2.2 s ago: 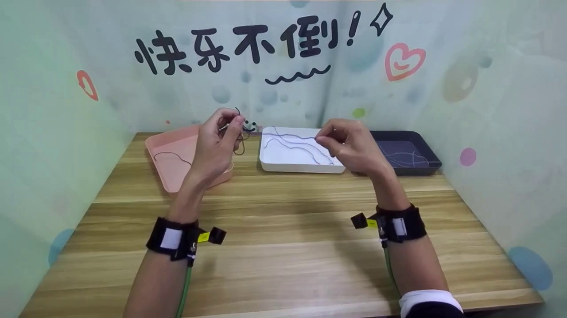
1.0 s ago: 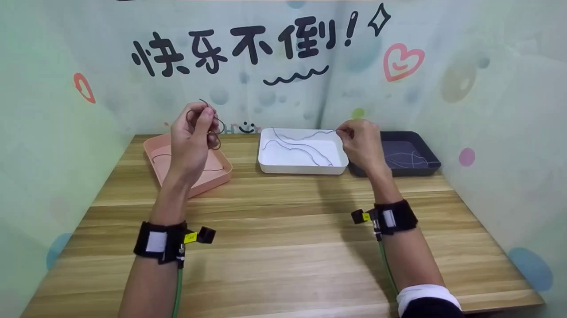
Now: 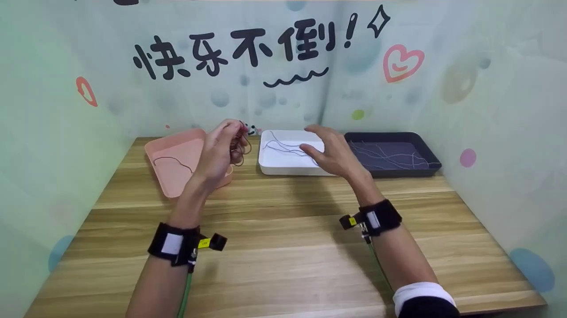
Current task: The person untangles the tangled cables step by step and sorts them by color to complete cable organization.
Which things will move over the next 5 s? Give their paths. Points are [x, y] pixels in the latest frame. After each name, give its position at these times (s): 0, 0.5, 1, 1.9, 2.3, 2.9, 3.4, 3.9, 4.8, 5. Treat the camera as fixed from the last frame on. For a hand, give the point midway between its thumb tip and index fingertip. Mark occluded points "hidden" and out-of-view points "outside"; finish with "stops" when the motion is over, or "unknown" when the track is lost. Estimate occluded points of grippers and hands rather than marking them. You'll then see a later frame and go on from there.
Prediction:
thin brown cable: [243, 144] [264, 156] [270, 160] [268, 135] [268, 143] [276, 143] [269, 147] [271, 141] [259, 141] [248, 148]
thin brown cable: [239, 156] [256, 162] [261, 167] [236, 159] [232, 157] [234, 159] [227, 162] [216, 158] [191, 163] [189, 160]
left hand: [242, 122] [258, 129] [268, 134] [249, 129] [245, 129] [247, 131] [245, 134] [233, 133] [210, 138] [207, 134]
right hand: [301, 132] [269, 135] [278, 139] [319, 111] [313, 118] [294, 132] [298, 132] [307, 135] [315, 136] [308, 150]

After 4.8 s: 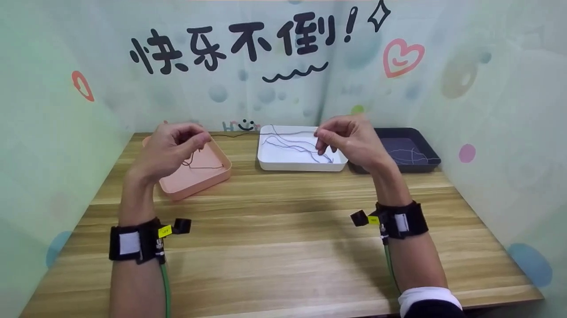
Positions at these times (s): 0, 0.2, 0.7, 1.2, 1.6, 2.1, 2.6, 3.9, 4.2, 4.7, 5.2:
thin brown cable: [260, 133] [251, 140] [233, 134] [200, 145] [186, 143] [199, 158] stops
thin brown cable: [190, 158] [188, 156] [174, 148] [158, 144] [161, 144] [191, 141] [243, 140] [271, 140] [268, 139] [268, 134] [264, 138]
left hand: [209, 134] [206, 129] [179, 119] [158, 116] [163, 117] [194, 117] [235, 120] [250, 136] [239, 129] [231, 118] [222, 118]
right hand: [314, 132] [307, 145] [285, 136] [223, 142] [210, 150] [222, 148] [254, 144] [283, 137] [287, 137] [296, 135] [301, 142]

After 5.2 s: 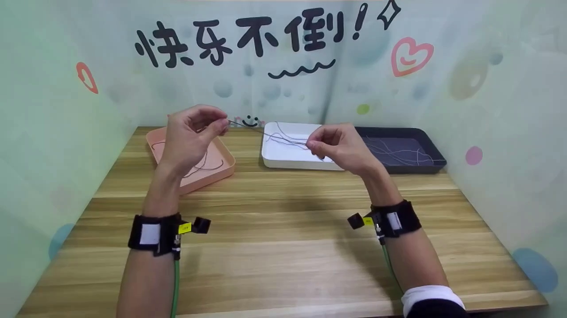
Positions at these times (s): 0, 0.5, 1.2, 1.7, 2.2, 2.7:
thin brown cable: [269, 135] [270, 141] [268, 138] [267, 138] [225, 147] [197, 129]
left hand: [227, 114] [228, 129] [218, 134] [215, 131] [190, 121] [169, 129]
right hand: [306, 140] [312, 140] [318, 134] [317, 134] [273, 151] [222, 147]

